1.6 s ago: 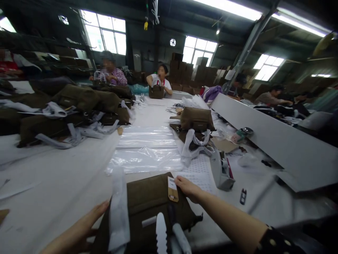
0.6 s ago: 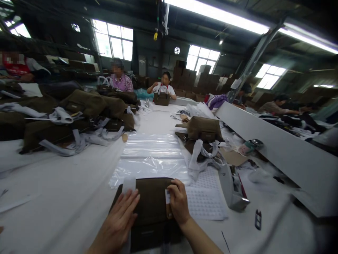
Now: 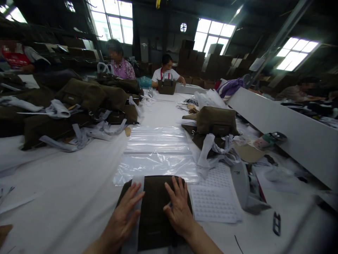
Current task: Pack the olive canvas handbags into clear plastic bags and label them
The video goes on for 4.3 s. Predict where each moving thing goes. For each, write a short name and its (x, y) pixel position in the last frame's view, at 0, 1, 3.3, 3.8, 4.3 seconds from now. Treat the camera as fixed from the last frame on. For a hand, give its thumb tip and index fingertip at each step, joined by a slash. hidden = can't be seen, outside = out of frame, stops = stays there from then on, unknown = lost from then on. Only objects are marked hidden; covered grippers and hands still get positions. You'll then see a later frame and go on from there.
olive canvas handbag: (154, 210) (156, 209) (156, 209) (156, 209) (159, 200)
clear plastic bag: (156, 167) (160, 164) hidden (153, 193) (154, 196)
left hand: (138, 210)/(144, 194) (137, 164)/(142, 164) unknown
right hand: (163, 207)/(166, 185) (180, 164)/(182, 163) unknown

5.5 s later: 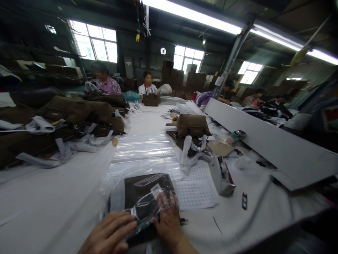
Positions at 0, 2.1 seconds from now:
clear plastic bag: (144, 196) (137, 221)
right hand: (151, 216)/(156, 196) (198, 208)/(199, 223)

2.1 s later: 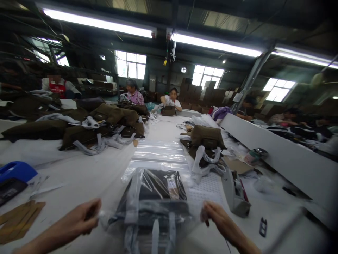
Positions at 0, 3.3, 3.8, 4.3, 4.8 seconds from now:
olive canvas handbag: (153, 198) (157, 174) (158, 171) stops
clear plastic bag: (153, 199) (155, 185) (154, 199) (156, 195) (157, 178)
right hand: (205, 201)/(205, 217) (135, 164)/(141, 152) outside/(200, 240) (178, 226)/(174, 210) (221, 211)/(218, 203)

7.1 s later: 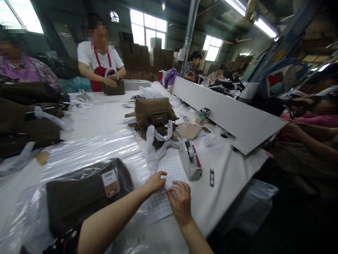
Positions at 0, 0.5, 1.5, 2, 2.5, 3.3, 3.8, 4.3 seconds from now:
olive canvas handbag: (87, 194) (87, 194) (87, 194) (87, 194) (30, 247) outside outside (29, 250)
clear plastic bag: (87, 206) (87, 206) (87, 206) (69, 219) outside outside outside outside
small white label sticker: (167, 189) (107, 196) (47, 187) (23, 194) hidden hidden hidden hidden
left hand: (166, 178)/(167, 173) (83, 229)/(93, 218) (46, 220)/(41, 210) unknown
right hand: (170, 190)/(170, 192) (106, 196)/(115, 187) (43, 190)/(54, 178) outside unknown

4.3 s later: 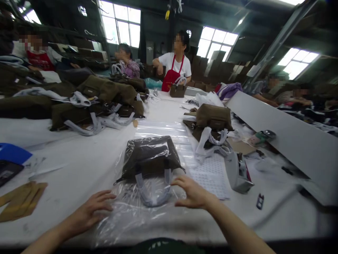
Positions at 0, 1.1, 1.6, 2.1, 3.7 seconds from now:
left hand: (106, 214)/(111, 210) (154, 181)/(153, 169) unknown
right hand: (176, 210)/(170, 188) (183, 220)/(183, 215) (254, 175)/(257, 172) (248, 194)/(257, 199) (176, 192)/(171, 193)

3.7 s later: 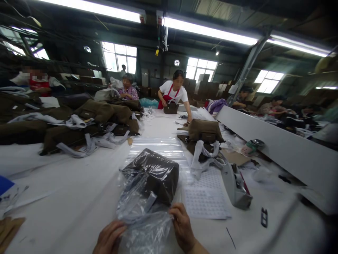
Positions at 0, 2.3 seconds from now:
right hand: (172, 212)/(168, 215) (248, 209)/(256, 216)

